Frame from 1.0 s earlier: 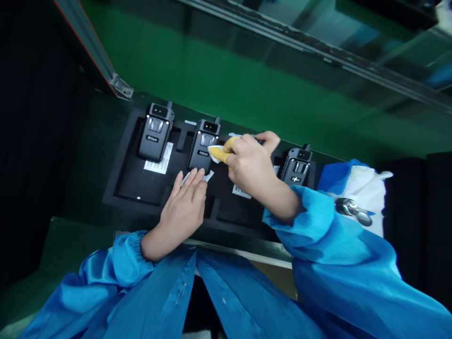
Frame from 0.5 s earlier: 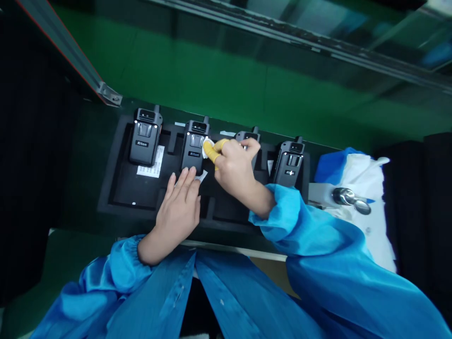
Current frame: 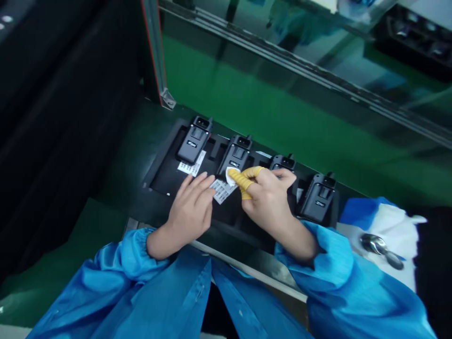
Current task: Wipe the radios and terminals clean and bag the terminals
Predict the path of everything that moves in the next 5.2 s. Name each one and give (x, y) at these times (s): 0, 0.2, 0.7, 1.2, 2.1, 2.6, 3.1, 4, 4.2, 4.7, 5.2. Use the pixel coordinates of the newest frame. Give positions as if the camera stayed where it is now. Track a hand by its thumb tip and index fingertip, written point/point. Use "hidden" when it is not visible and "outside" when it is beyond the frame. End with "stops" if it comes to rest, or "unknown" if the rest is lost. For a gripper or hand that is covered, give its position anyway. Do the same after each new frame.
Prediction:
black handheld radio terminal: (195, 140) (195, 140) (195, 140) (195, 140) (195, 140) (195, 140) (195, 140) (206, 137) (193, 133) stops
black handheld radio terminal: (319, 199) (319, 199) (319, 199) (319, 199) (319, 199) (319, 199) (319, 199) (319, 199) (319, 199) (318, 194) (327, 188)
small white wipe: (232, 175) (207, 158) (185, 169) (180, 142) (214, 139) (199, 178) (377, 246) hidden hidden hidden hidden
left hand: (206, 197)/(215, 193) (180, 185)/(186, 183) (177, 186)/(182, 186) (176, 187)/(181, 189) (177, 187)/(182, 184) (177, 186)/(186, 177) (180, 180)/(183, 169) (195, 138)/(197, 143) (179, 139)/(189, 139) (180, 145)/(182, 141) (242, 186)/(229, 153)
right hand: (245, 183)/(231, 182) (218, 163)/(206, 164) (194, 169)/(193, 174) (184, 151)/(186, 160) (222, 149)/(209, 149) (214, 181)/(206, 185) (378, 257)/(379, 247) (398, 290)/outside (353, 249)/(357, 229) (297, 206)/(344, 198) (348, 199)/(323, 194)

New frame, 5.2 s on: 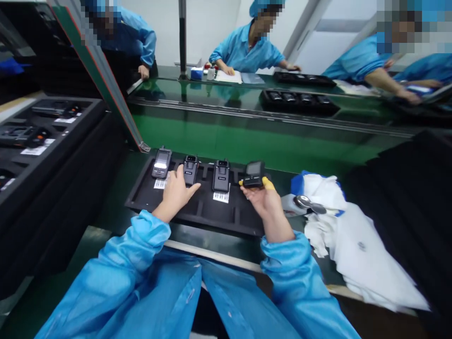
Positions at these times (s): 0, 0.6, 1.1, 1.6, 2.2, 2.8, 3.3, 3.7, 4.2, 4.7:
black handheld radio terminal: (190, 170) (194, 162) (192, 169) stops
black handheld radio terminal: (221, 176) (221, 176) (221, 176) (221, 176) (217, 168) stops
small white wipe: hidden hidden hidden hidden hidden hidden hidden hidden (321, 259) (300, 218)
left hand: (196, 185)/(182, 166) (191, 168)/(189, 166) (174, 163)/(181, 161) (177, 185)/(174, 177) (176, 193)/(172, 182) (199, 220)/(196, 212) (201, 218)/(196, 211) (198, 208)/(195, 210) (226, 217)/(222, 219) (250, 221)/(246, 219)
right hand: (261, 176)/(251, 178) (254, 186)/(258, 183) unknown

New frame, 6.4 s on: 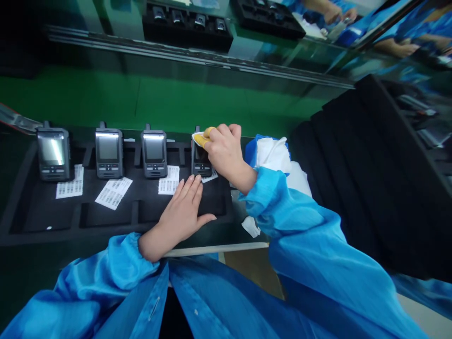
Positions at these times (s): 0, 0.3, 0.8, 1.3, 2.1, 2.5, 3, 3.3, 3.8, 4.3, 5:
small white wipe: (196, 138) (206, 165) (197, 168) (204, 179) (151, 162) (158, 140) (151, 142) (153, 149) (160, 176) (116, 141) (105, 139)
left hand: (215, 215)/(202, 184) (214, 214)/(202, 183) (214, 214)/(201, 183) (213, 214)/(203, 183) (172, 206)/(161, 180) (172, 206)/(162, 180) (170, 205)/(160, 180) (166, 203)/(158, 183) (165, 204)/(156, 182) (123, 202)/(115, 181) (124, 202)/(116, 182)
right hand: (205, 139)/(202, 145) (211, 168)/(204, 167) (201, 168)/(194, 166) (216, 180)/(206, 182) (155, 164)/(153, 164) (162, 144)/(160, 149) (154, 148)/(154, 151) (158, 151)/(156, 154) (169, 174)/(162, 178) (122, 147)/(123, 151) (110, 146)/(115, 151)

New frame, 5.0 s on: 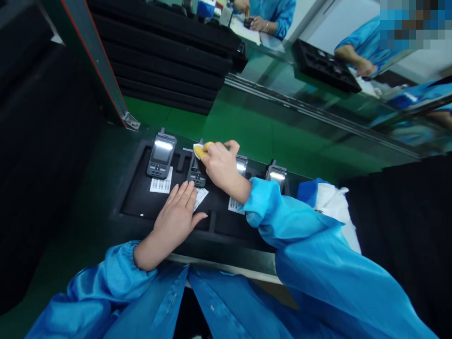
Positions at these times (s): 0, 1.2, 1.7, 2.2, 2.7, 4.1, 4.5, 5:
small white wipe: (198, 151) (194, 169) (162, 165) (154, 154) (163, 172) (169, 153) (189, 154) (187, 192)
left hand: (205, 212)/(197, 190) (188, 207)/(187, 191) (165, 200)/(162, 182) (164, 199)/(160, 183) (163, 199)/(161, 183) (144, 195)/(148, 188) (147, 194)/(148, 185) (150, 193)/(151, 185)
right hand: (203, 159)/(198, 162) (203, 174)/(190, 173) (166, 166)/(161, 167) (158, 158)/(157, 161) (166, 175)/(166, 175) (173, 156)/(168, 160) (194, 162)/(187, 163) (195, 190)/(192, 194)

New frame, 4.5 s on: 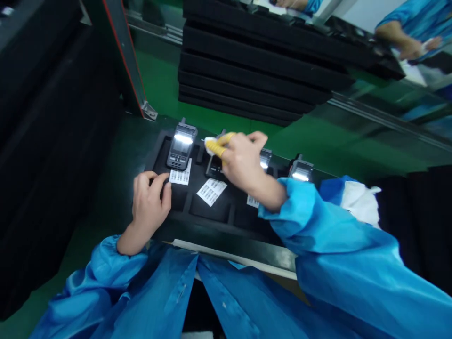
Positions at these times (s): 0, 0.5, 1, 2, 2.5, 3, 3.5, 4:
small white wipe: (210, 145) (206, 184) (259, 164) (296, 186) (297, 199) (221, 143) (215, 165) (235, 148)
left hand: (168, 185)/(168, 176) (170, 184)/(170, 177) (215, 194)/(216, 186) (294, 244)/(283, 215) (271, 230)/(263, 212) (229, 209)/(220, 186) stops
right hand: (215, 154)/(206, 155) (214, 182)/(209, 186) (269, 168)/(254, 168) (306, 191)/(287, 189) (315, 208)/(295, 205) (232, 145)/(219, 147) (222, 170)/(212, 170) (244, 156)/(227, 155)

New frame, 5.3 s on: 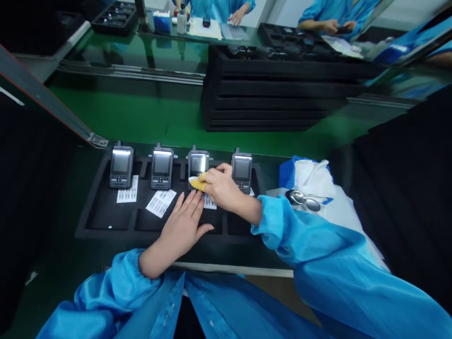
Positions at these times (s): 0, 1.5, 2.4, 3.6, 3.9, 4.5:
small white wipe: (194, 182) (145, 154) (123, 168) (303, 205) (325, 232) (301, 218)
left hand: (213, 223)/(204, 199) (134, 208)/(132, 193) (132, 207)/(130, 191) (104, 206)/(108, 206) (124, 214)/(127, 214) (145, 229)/(149, 228)
right hand: (200, 182)/(193, 183) (158, 156)/(145, 160) (126, 171)/(127, 174) (310, 216)/(300, 207) (332, 244)/(321, 234) (300, 230)/(292, 220)

